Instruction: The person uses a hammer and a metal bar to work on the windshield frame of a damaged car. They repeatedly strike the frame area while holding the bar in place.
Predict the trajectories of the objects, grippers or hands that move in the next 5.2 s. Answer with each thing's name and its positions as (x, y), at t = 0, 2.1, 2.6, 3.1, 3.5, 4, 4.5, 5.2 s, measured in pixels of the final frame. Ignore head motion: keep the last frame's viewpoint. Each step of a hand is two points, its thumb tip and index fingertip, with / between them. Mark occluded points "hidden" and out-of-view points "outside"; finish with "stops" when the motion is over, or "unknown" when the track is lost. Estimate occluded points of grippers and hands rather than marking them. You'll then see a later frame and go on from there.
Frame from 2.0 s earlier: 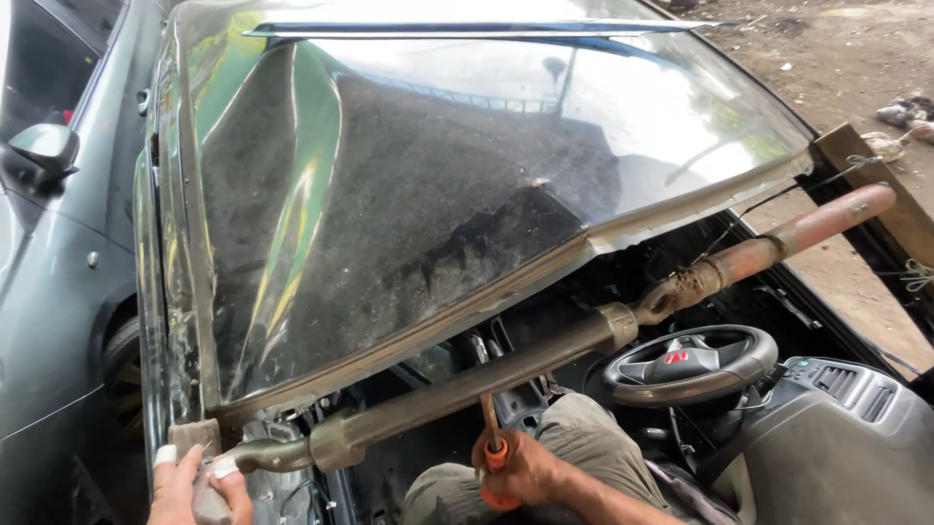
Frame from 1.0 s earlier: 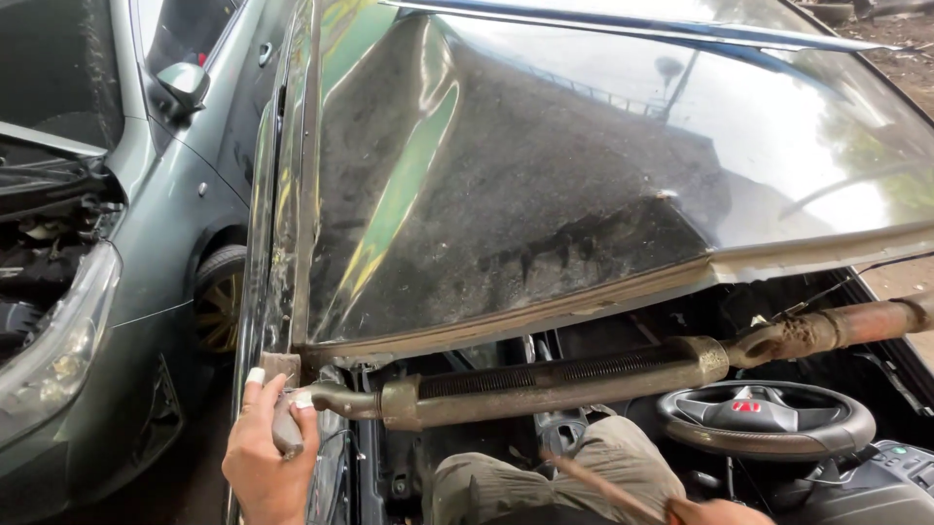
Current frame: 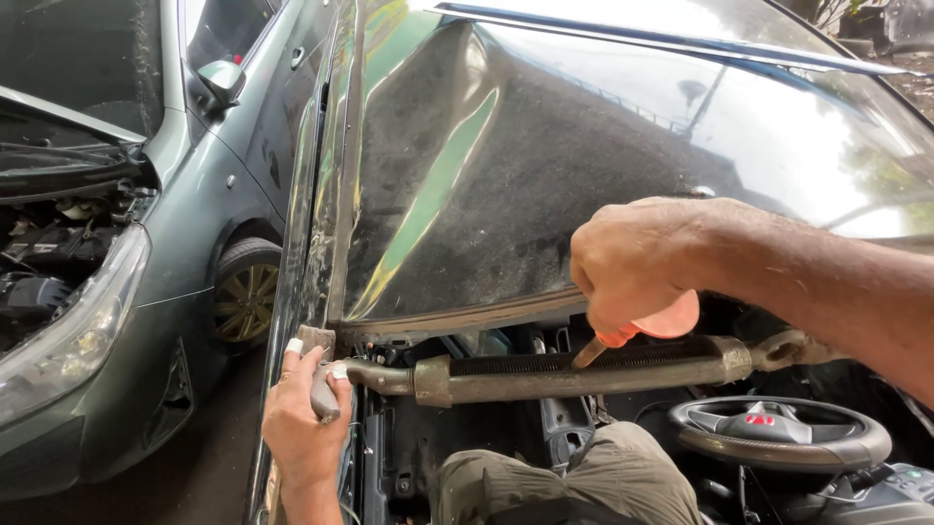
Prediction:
chisel with orange handle: (620, 332) (652, 454) (593, 470) (572, 456) (592, 428) (586, 413) (590, 440) (580, 451)
large steel turnbuckle with hook: (581, 370) (588, 377) (551, 387) (563, 392) (605, 391) (601, 382) (597, 380) (593, 382)
right hand: (619, 329)/(638, 319) (670, 479)/(633, 473) (601, 493)/(590, 477) (569, 485)/(562, 468) (566, 444)/(569, 430) (560, 424)/(554, 412) (569, 456)/(561, 446) (562, 460)/(560, 465)

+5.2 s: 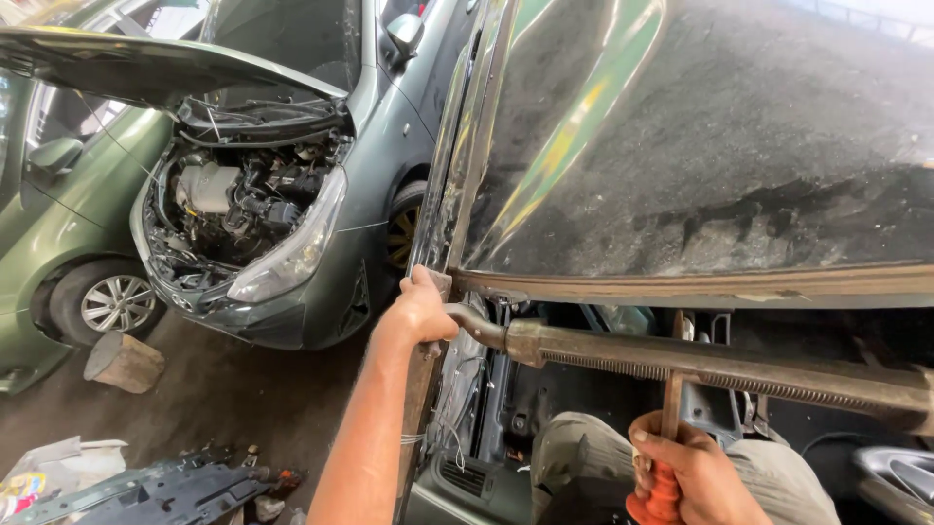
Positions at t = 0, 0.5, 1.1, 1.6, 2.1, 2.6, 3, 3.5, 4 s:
chisel with orange handle: (668, 437) (673, 452) (689, 431) (704, 396) (694, 458) outside (826, 385) (701, 349) (745, 355)
large steel turnbuckle with hook: (700, 369) (697, 371) (703, 384) (715, 389) (693, 378) (696, 379) (712, 375) (680, 366) (669, 370)
left hand: (449, 333)/(418, 282) (456, 351)/(433, 304) (442, 335)/(433, 315) (439, 336)/(432, 315) (441, 327)/(431, 311) stops
right hand: (643, 439)/(641, 445) (647, 441)/(647, 450) (656, 419)/(654, 424) (649, 398)/(656, 390) (669, 452)/(671, 460) outside (913, 448)/(888, 428) (757, 350)/(758, 343) (783, 398)/(758, 357)

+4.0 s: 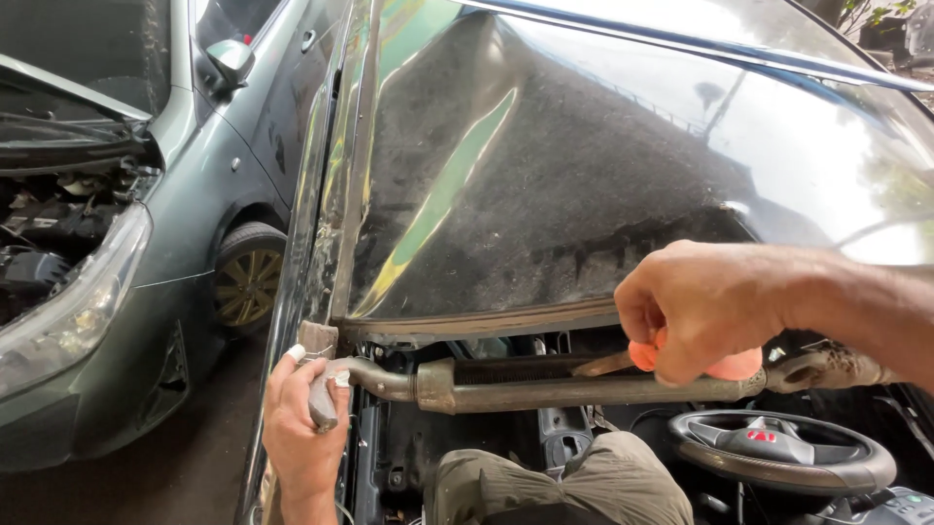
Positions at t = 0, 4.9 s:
left hand: (340, 380)/(319, 364) (363, 375)/(351, 363)

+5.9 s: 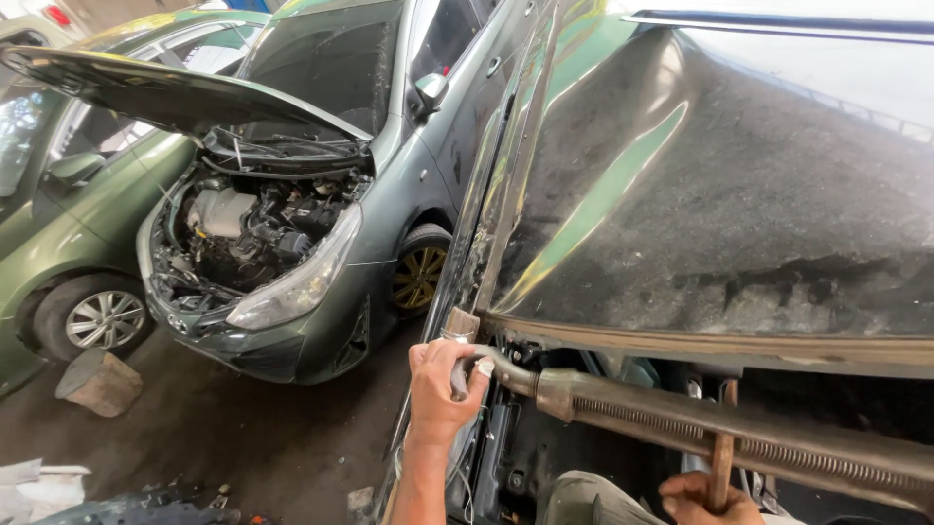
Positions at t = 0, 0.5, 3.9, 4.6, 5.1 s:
left hand: (484, 367)/(472, 352) (481, 382)/(456, 339) (477, 366)/(476, 343) (492, 384)/(451, 327) (492, 362)/(450, 326)

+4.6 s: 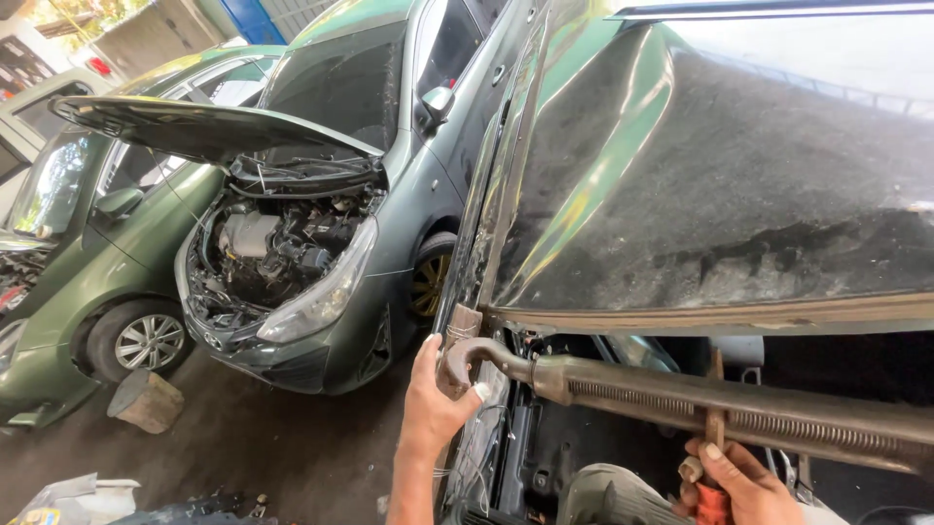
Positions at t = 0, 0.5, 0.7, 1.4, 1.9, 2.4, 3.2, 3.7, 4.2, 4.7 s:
chisel with orange handle: (714, 452) (719, 464) (713, 461) (692, 452) (695, 450) (697, 461) (681, 471) (675, 452) (671, 434) outside
large steel turnbuckle with hook: (722, 408) (744, 419) (736, 424) (715, 439) (718, 429) (721, 439) (624, 419) (644, 431) (640, 430) (719, 413)
left hand: (486, 384)/(447, 334) (488, 364)/(447, 332) (477, 363)/(444, 333) (471, 363)/(443, 331) (482, 373)/(442, 329) (492, 374)/(465, 338) unknown
right hand: (709, 449)/(689, 446) (684, 451)/(677, 459) (670, 474)/(669, 456) (659, 436)/(687, 413) (674, 428)/(657, 432) (682, 453)/(666, 446) (661, 449)/(667, 438) (645, 435)/(656, 383) (659, 411)/(654, 400) outside

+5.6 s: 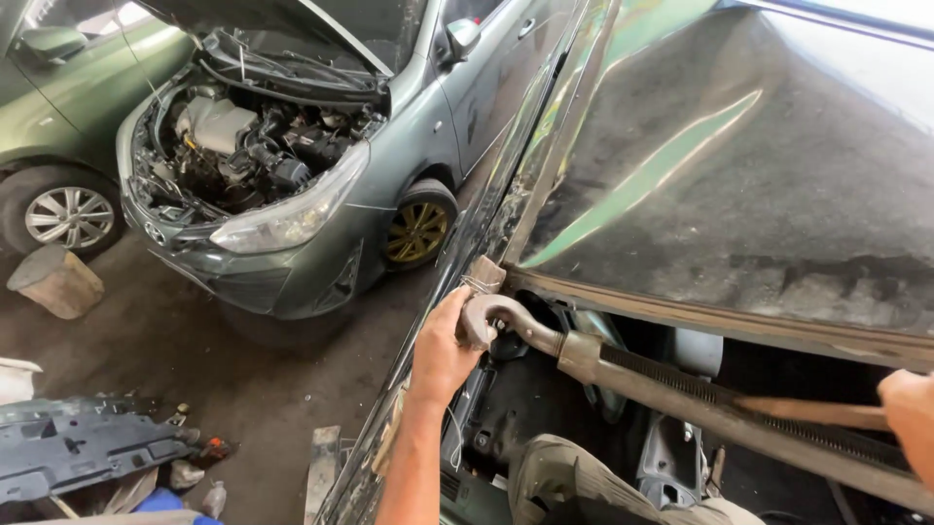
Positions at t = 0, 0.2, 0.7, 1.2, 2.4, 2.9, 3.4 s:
chisel with orange handle: (861, 419) (807, 412) (820, 423) (804, 394) outside outside outside
large steel turnbuckle with hook: (752, 419) (739, 417) (713, 419) (700, 406) (603, 372) stops
left hand: (495, 337)/(462, 286) (499, 339)/(464, 285) (500, 323)/(485, 292) (505, 316)/(497, 292) unknown
right hand: (910, 392)/(913, 403) (849, 397)/(854, 386) (831, 430)/(850, 420) (800, 360)/(855, 390) outside outside outside

